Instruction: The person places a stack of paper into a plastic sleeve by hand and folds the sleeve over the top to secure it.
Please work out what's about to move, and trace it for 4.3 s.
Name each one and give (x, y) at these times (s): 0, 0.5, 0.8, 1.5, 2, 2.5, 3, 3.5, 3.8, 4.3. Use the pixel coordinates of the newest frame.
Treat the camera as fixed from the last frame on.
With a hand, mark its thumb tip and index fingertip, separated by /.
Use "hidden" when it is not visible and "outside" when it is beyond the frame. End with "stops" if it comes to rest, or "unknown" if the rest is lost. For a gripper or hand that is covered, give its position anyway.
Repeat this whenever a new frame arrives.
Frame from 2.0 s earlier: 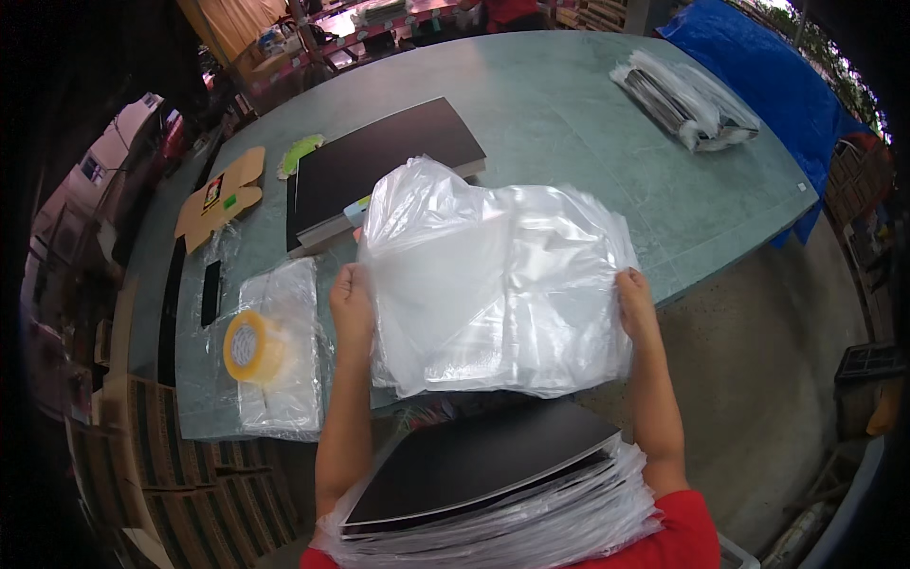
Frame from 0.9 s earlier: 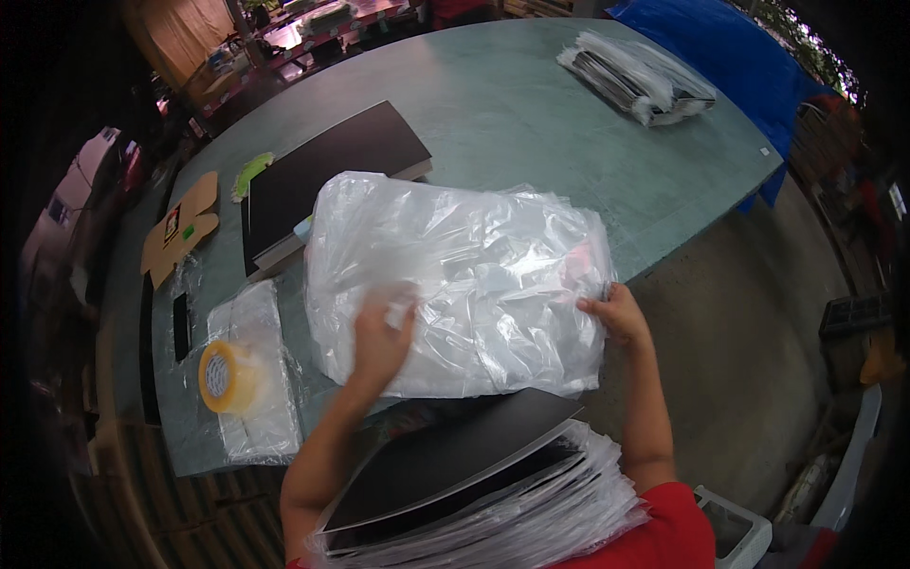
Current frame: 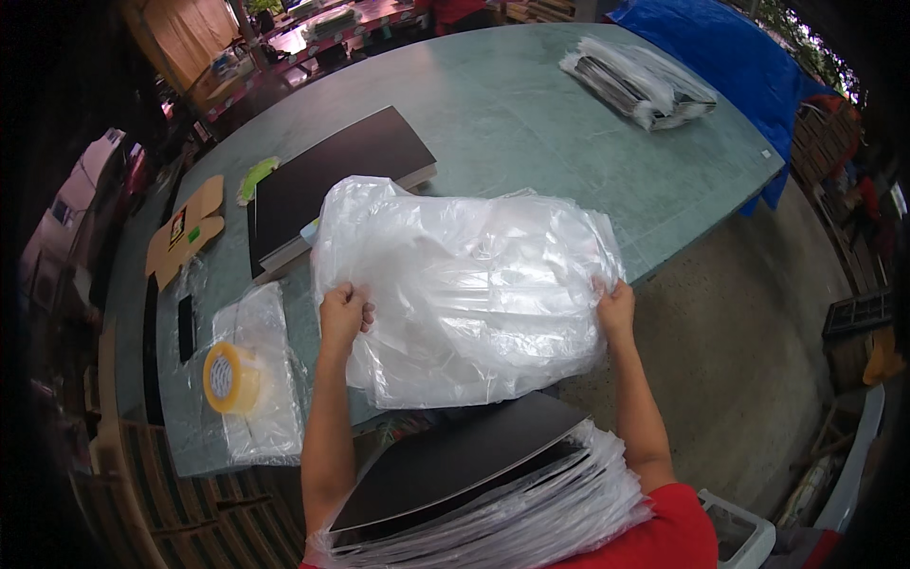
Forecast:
pile of clear plastic sleeves: (469, 294) (465, 295) (465, 298) (464, 302) (470, 306) (470, 308) (456, 311) (459, 314) stops
left hand: (363, 295)/(365, 299) (476, 333)/(475, 321) (548, 350)/(528, 331) (488, 305)/(477, 304) (373, 291)/(386, 281) (334, 278)/(318, 273) (333, 290)/(340, 295) (337, 300)/(353, 304) (346, 289)/(357, 293) (325, 283)/(336, 284)
right hand: (594, 279)/(597, 280) (588, 316)/(585, 313) (560, 332)/(566, 312) (552, 341)/(562, 316) (569, 324)/(576, 311) (576, 326)/(575, 308) (576, 334)/(573, 298) (582, 334)/(578, 303) (563, 332)/(564, 311) (568, 338)/(570, 315)

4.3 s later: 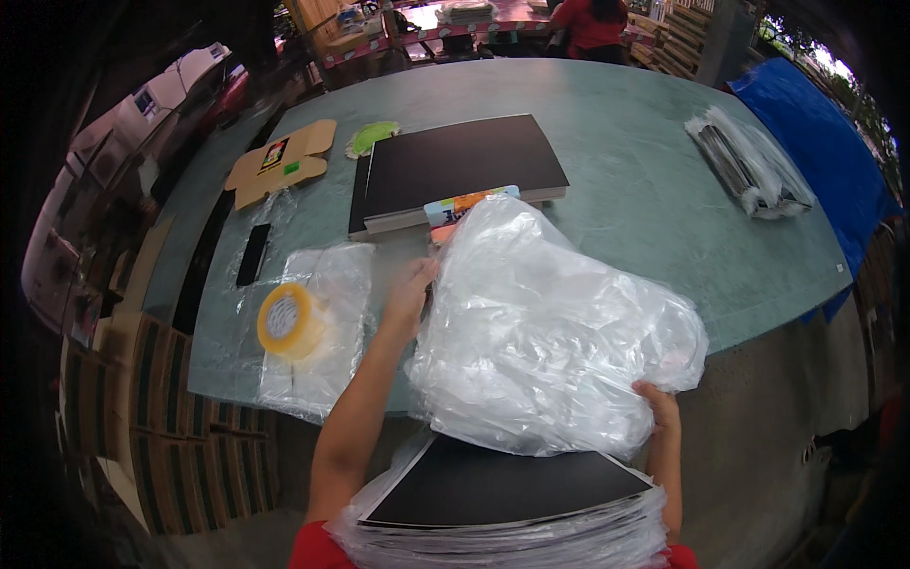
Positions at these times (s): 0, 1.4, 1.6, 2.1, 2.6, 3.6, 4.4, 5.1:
pile of clear plastic sleeves: (547, 339) (564, 345) (560, 350) (556, 353) (603, 349) (517, 281) (506, 290) (493, 299)
left hand: (432, 264)/(441, 268) (438, 263)/(449, 234) (431, 277)/(447, 248) (432, 280)/(449, 246) (427, 275)/(430, 238) (455, 274)/(445, 251) (473, 270)/(449, 262) (493, 249)/(497, 237)
right hand: (635, 390)/(639, 369) (614, 389)/(614, 381) (611, 393)/(609, 385) (612, 393)/(617, 381) (684, 360)/(675, 350) (428, 387)/(428, 353) (490, 489)/(458, 474) outside/(519, 547)

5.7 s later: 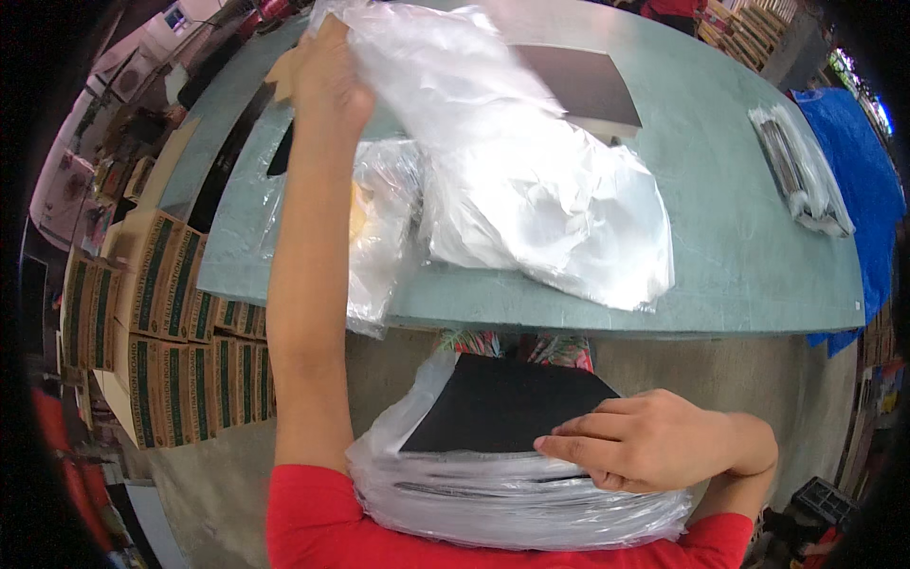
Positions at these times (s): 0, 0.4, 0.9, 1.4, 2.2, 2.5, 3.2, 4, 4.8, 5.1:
black board with white back: hidden hidden hidden (573, 300) (602, 345) stops
sleeved black board: hidden (534, 299) (532, 310) (543, 351) (525, 447) stops
clear plastic sleeve: (434, 78) (450, 141) (414, 236) (419, 261) (497, 360) (514, 315) (527, 314) (542, 296) (587, 304) (536, 351)
clear plastic sleeve: hidden hidden hidden hidden hidden hidden hidden (346, 250) (372, 309) (397, 294)
left hand: (364, 13)/(373, 2) (406, 151)/(424, 133) (457, 230)/(455, 224) (485, 251)/(466, 247) (485, 352)/(520, 318) (491, 311)/(493, 281) (541, 357)/(529, 298) (178, 276)/(209, 237) (547, 420)/(558, 340) (472, 318)/(488, 306)
right hand: (600, 478)/(553, 442) (607, 284)/(592, 240) (598, 296)/(587, 259) (597, 388)/(586, 360) (550, 355)/(543, 270) (672, 326)/(640, 316) (675, 282)/(631, 262) (648, 312)/(637, 296) (676, 299)/(646, 286) (610, 353)/(620, 336)

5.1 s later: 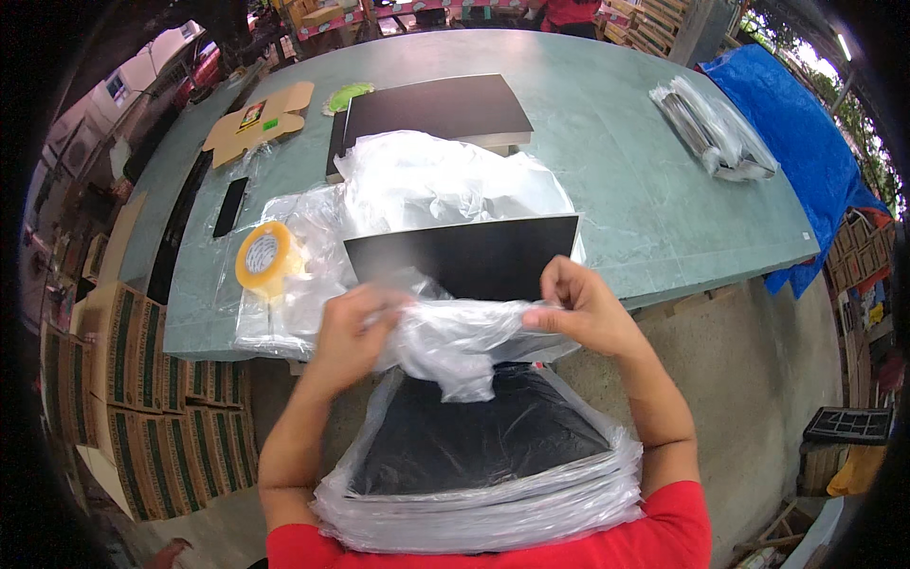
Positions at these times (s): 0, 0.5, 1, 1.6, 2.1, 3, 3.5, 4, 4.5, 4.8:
black board with white back: (466, 277) (466, 277) (466, 277) (466, 277) (466, 277) (466, 277) (448, 309) (448, 327) (459, 371) (482, 415)
clear plastic sleeve: (455, 334) (419, 296) (428, 317) (422, 290) (495, 295) (452, 330) (447, 273) (456, 301) (453, 372) (482, 418)
clear plastic sleeve: (327, 306) (330, 339) (275, 337) (303, 311) (411, 397) (318, 310) (346, 359) (344, 349) (319, 403) (340, 409)
left hand: (393, 317)/(405, 305) (315, 310)/(319, 297) (222, 316)/(216, 302) (260, 285)/(256, 284) (454, 340)/(455, 345) (372, 401)/(368, 395) (318, 274)/(322, 231) (331, 307)/(340, 275) (343, 376)/(356, 354) (399, 381)/(402, 376)
right hand: (523, 322)/(532, 307) (501, 329)/(478, 306) (498, 307)/(487, 314) (517, 267)/(528, 312) (573, 248)/(560, 263) (575, 355)/(570, 343) (588, 253)/(573, 207) (609, 289)/(588, 247) (591, 358)/(578, 346) (544, 370)/(538, 370)

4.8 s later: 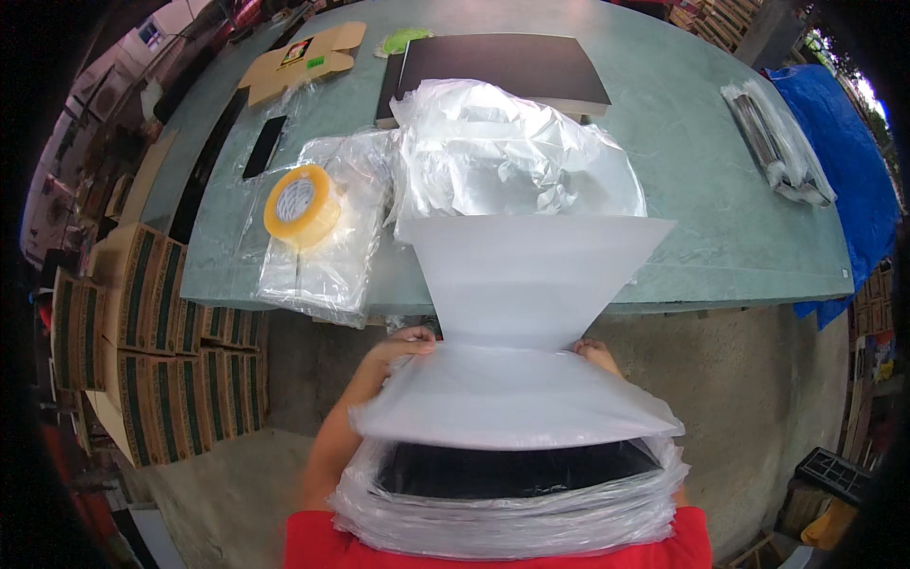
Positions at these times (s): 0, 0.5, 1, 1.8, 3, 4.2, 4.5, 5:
black board with white back: (512, 398) (509, 424) (508, 415) (518, 441) stops
clear plastic sleeve: (512, 401) (509, 424) (508, 418) (518, 444) stops
clear plastic sleeve: (366, 381) (386, 383) (337, 348) (497, 310) (559, 288) (470, 278) (439, 289) (436, 283)
left hand: (430, 353)/(434, 347) (434, 353)/(429, 356) (416, 368)/(415, 349) (449, 281)/(452, 272) (542, 337)/(524, 211) (424, 290)/(416, 282) (380, 213)/(408, 211) (381, 236)/(387, 220)
right hand: (578, 356)/(571, 355) (592, 354)/(591, 352) (586, 416)/(558, 402) (572, 321)/(562, 309) (657, 308)/(555, 247) (591, 283)/(561, 226) (530, 368)/(515, 325) (512, 324)/(510, 322)

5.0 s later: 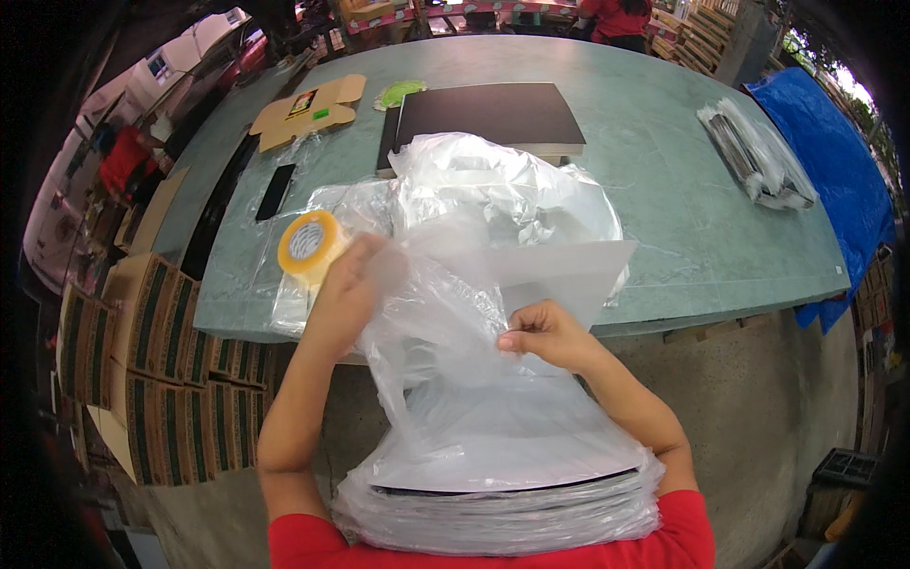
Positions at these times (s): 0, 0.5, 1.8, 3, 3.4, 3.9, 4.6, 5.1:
stack of sleeved black boards: (500, 509) (500, 509) (500, 509) (500, 509) (500, 509) (500, 509) (506, 483) (531, 328)
black board with white back: (526, 292) (526, 292) (526, 292) (526, 292) (499, 313) (520, 387) (512, 433) hidden
clear plastic sleeve: (434, 306) (448, 326) (539, 367) (524, 362) (515, 285) (514, 384) (511, 439) hidden
left hand: (388, 264)/(393, 252) (283, 329)/(286, 322) (458, 333)/(464, 339) (362, 426)/(348, 420) (370, 299)/(383, 265) (411, 369)/(424, 357) (401, 442)/(402, 406) (453, 381)/(446, 359)
right hand: (501, 342)/(501, 342) (603, 293)/(590, 296) (629, 424)/(600, 412) (628, 295)/(637, 268) (661, 286)/(642, 246) (610, 364)/(602, 357) (614, 418)/(608, 393) (563, 381)/(589, 343)

